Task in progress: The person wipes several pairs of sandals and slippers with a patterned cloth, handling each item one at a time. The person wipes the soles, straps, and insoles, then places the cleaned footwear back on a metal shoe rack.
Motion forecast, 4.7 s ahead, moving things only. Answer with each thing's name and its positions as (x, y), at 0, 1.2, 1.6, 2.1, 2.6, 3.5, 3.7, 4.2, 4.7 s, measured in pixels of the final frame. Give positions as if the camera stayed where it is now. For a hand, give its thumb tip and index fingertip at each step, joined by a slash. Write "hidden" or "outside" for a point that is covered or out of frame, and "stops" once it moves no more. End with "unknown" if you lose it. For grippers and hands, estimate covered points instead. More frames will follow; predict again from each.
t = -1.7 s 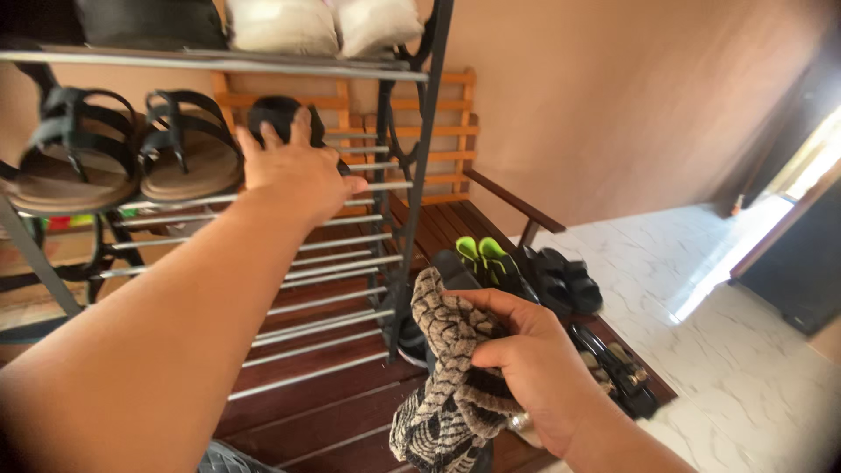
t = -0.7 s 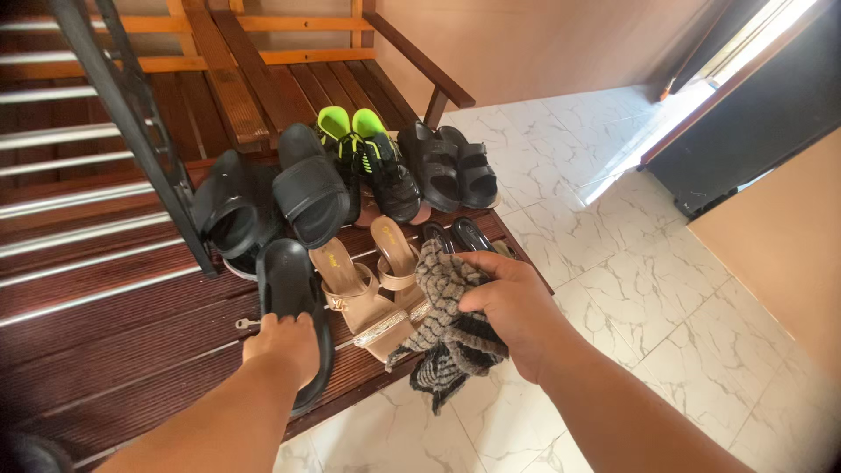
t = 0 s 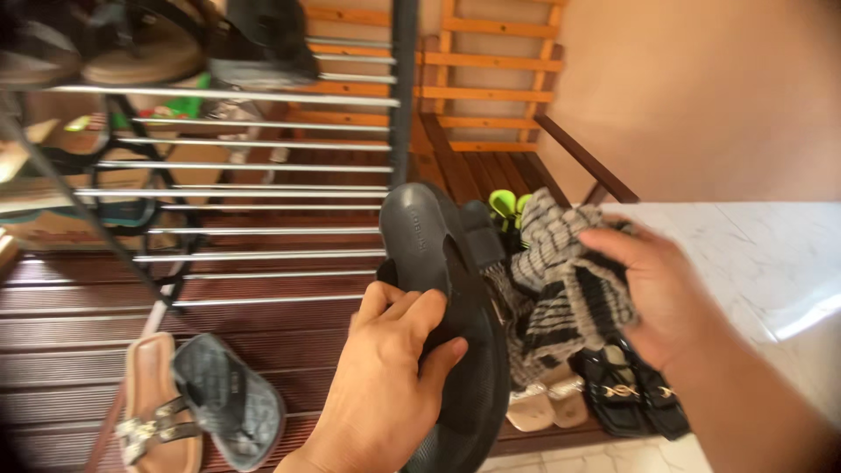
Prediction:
patterned grey and black cloth: (562, 282) (415, 167) (412, 253) (447, 317) (379, 332) (492, 282) (562, 170) (414, 136) (525, 157)
black rubber flip-flop: (449, 322) (158, 394) (76, 298) (232, 240) (246, 145) (300, 164) (372, 237) (335, 226) (299, 174)
left hand: (452, 352)/(436, 340) (246, 343)/(208, 362) (242, 176)/(223, 203) (286, 114)/(283, 151) (229, 37)/(239, 98) (369, 105)/(367, 134) (410, 166)/(407, 146) (364, 170)/(377, 172) (362, 128)/(424, 103)
right hand: (587, 236)/(572, 224) (402, 146)/(407, 125) (403, 194)/(402, 168) (443, 199)/(438, 171) (370, 358)/(354, 309) (495, 183)/(489, 142) (510, 62)/(482, 39) (424, 150)/(396, 60) (507, 74)/(475, 49)

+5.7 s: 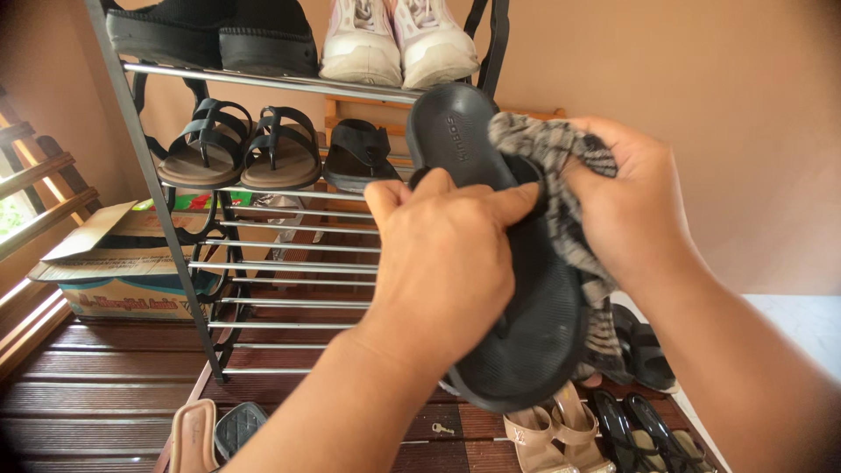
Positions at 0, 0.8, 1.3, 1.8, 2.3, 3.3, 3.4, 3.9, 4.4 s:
patterned grey and black cloth: (572, 210) (589, 330) (596, 363) (641, 345) (543, 375) (564, 347) (564, 319) (557, 278) (510, 299)
black rubber flip-flop: (502, 250) (482, 242) (463, 265) (446, 287) (449, 302) (452, 308) (456, 316) (373, 298) (358, 301)
left hand: (487, 219)/(535, 192) (484, 204)/(509, 183) (510, 205)/(561, 166) (476, 246)/(502, 215) (446, 251)/(425, 211) (464, 286)/(452, 263) (464, 283)/(443, 267) (438, 175)/(483, 188) (387, 157)/(470, 181)
right hand: (552, 152)/(536, 125) (554, 242)/(538, 212) (541, 276)/(517, 245) (655, 261)/(619, 231) (541, 304)/(519, 280) (542, 290)/(563, 244) (539, 285)/(563, 241) (559, 243)/(552, 224) (509, 290)/(506, 254)

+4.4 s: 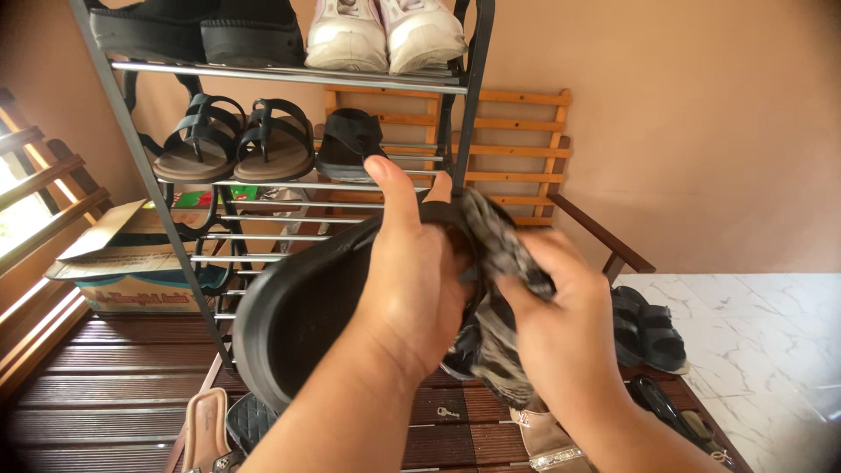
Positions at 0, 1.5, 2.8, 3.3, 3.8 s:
patterned grey and black cloth: (499, 289) (532, 308) (505, 307) (483, 337) (528, 286)
black rubber flip-flop: (348, 296) (354, 255) (412, 248) (374, 270) (386, 265)
left hand: (366, 153)/(457, 173) (454, 219)/(442, 246) (405, 200)/(420, 211) (409, 207)/(428, 213) (391, 218)/(396, 231)
right hand: (499, 280)/(494, 244) (561, 293)/(507, 248) (513, 270)/(492, 215) (504, 286)/(480, 249) (548, 253)/(528, 214)

